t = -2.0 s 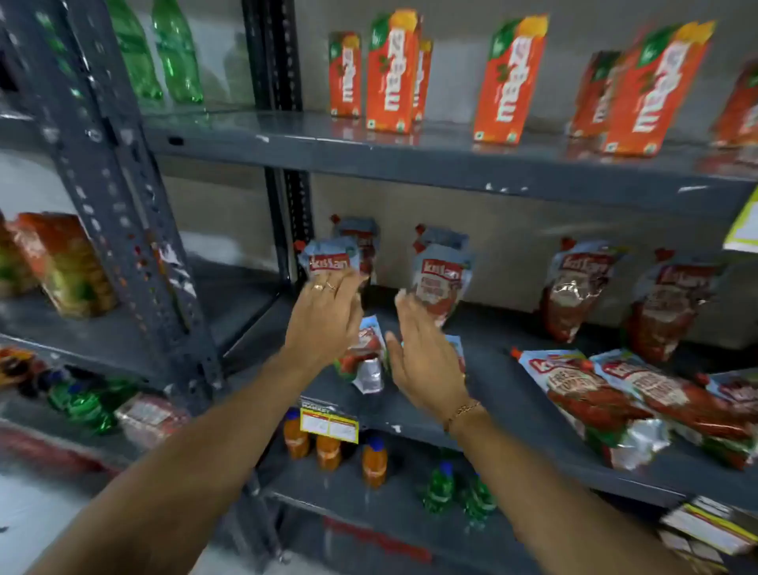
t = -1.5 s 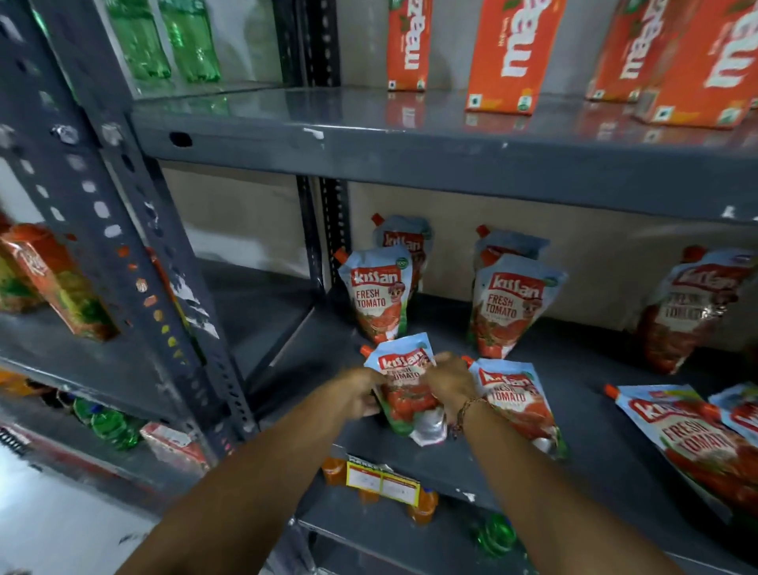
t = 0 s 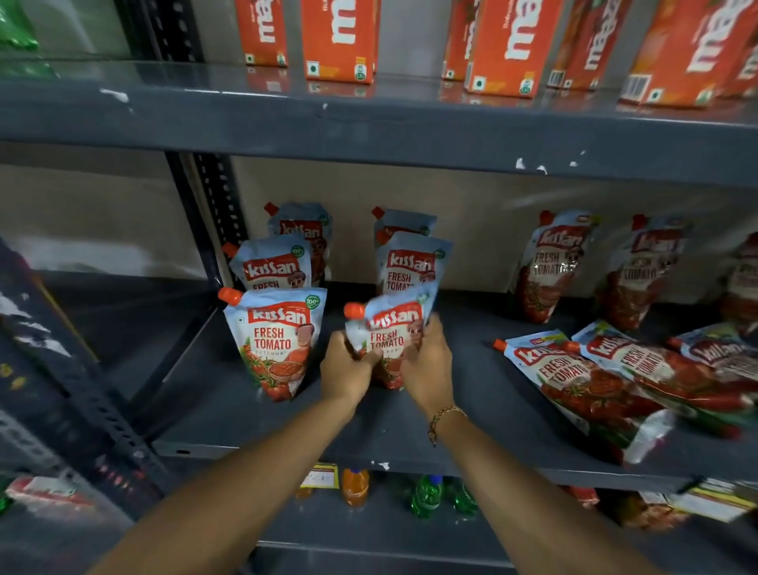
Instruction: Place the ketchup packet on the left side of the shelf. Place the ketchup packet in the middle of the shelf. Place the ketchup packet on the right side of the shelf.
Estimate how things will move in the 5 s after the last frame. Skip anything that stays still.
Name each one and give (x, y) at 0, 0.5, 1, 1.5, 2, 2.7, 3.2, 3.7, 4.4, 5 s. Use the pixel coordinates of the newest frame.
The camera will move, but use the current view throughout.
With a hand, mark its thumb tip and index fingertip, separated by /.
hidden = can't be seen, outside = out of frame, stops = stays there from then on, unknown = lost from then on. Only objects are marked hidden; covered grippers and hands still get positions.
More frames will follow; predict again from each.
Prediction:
large Kissan ketchup pouch: (585, 391) (590, 382) (579, 400) (579, 319) (544, 332) (559, 331) stops
large Kissan ketchup pouch: (659, 373) (659, 373) (659, 373) (659, 373) (659, 373) (644, 340) (669, 323) (694, 330) stops
large Kissan ketchup pouch: (722, 353) (722, 353) (722, 353) (722, 353) (722, 353) (722, 353) (722, 353) (737, 384) (738, 342) outside
left hand: (380, 346)/(364, 335) (478, 362)/(490, 367) (562, 397)/(564, 390) (544, 326)/(542, 314) (576, 377)/(549, 377) (626, 342)/(610, 338) (646, 355)/(621, 367) (750, 375)/(728, 376) (752, 340)/(731, 330) outside
right hand: (406, 340)/(418, 309) (519, 352)/(529, 342) (591, 376)/(607, 377) (626, 324)/(616, 336) (596, 358)/(586, 356) (701, 331)/(689, 330) (705, 351)/(694, 343) outside outside outside

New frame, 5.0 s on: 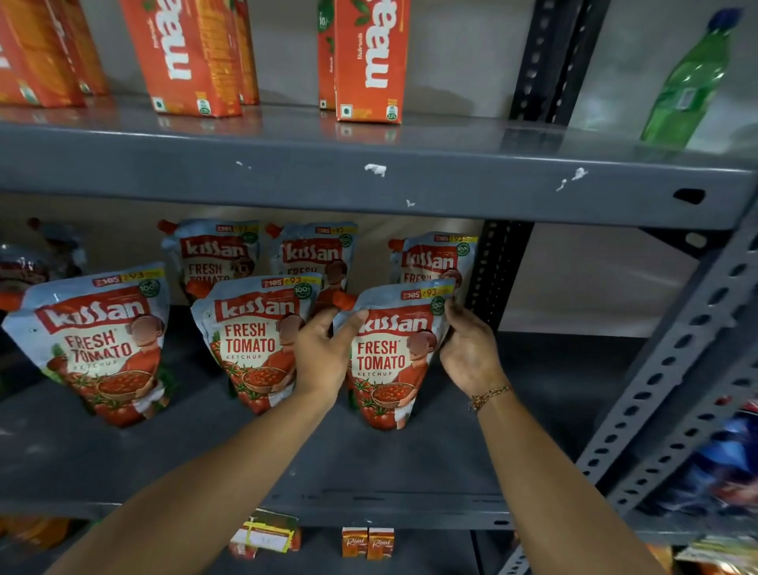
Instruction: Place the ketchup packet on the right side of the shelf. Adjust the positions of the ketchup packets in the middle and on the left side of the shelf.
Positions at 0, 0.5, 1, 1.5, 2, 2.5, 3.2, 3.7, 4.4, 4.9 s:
large Kissan ketchup pouch: (102, 345) (102, 345) (102, 345) (102, 345) (102, 345) (102, 345) (102, 345) (113, 343) (172, 331) (169, 336)
large Kissan ketchup pouch: (253, 340) (253, 340) (253, 340) (253, 340) (262, 337) (299, 336) (304, 337) stops
large Kissan ketchup pouch: (390, 353) (394, 353) (435, 347) (446, 343) (455, 355) stops
left hand: (362, 314)/(359, 332) (372, 335)/(370, 336) (412, 326)/(413, 324) (297, 350)/(321, 364) (219, 298)/(229, 310) (266, 294)/(269, 304) (196, 323)/(227, 329) (33, 312)/(68, 337) (125, 281)/(130, 319) (117, 291)/(115, 335)
right hand: (439, 301)/(426, 295) (442, 326)/(438, 319) (478, 319)/(481, 317) (424, 365)/(415, 368) (307, 307)/(295, 293) (347, 297)/(331, 284) (323, 337)/(358, 315) (144, 299)/(152, 288) (217, 297)/(203, 291) (225, 297)/(207, 292)

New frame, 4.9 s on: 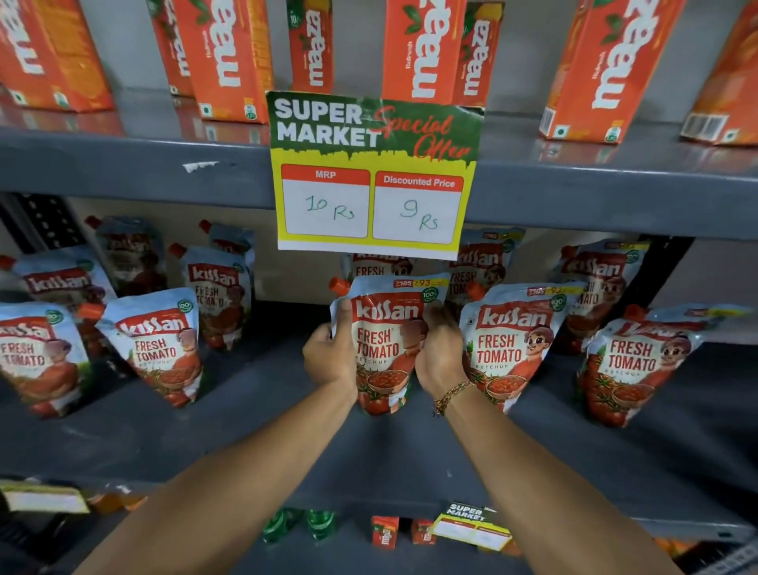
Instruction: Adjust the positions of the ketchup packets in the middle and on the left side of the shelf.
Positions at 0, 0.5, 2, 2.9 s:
small Kissan ketchup pouch: (159, 345) (159, 345) (178, 346) (168, 346)
large Kissan ketchup pouch: (385, 341) (385, 334) (362, 349) (362, 349)
left hand: (345, 297)/(346, 340) (285, 360)/(307, 364) (144, 318)/(164, 343) outside/(0, 339)
right hand: (429, 304)/(418, 299) (387, 364)/(373, 375) (214, 334)/(230, 335) (69, 330)/(49, 339)

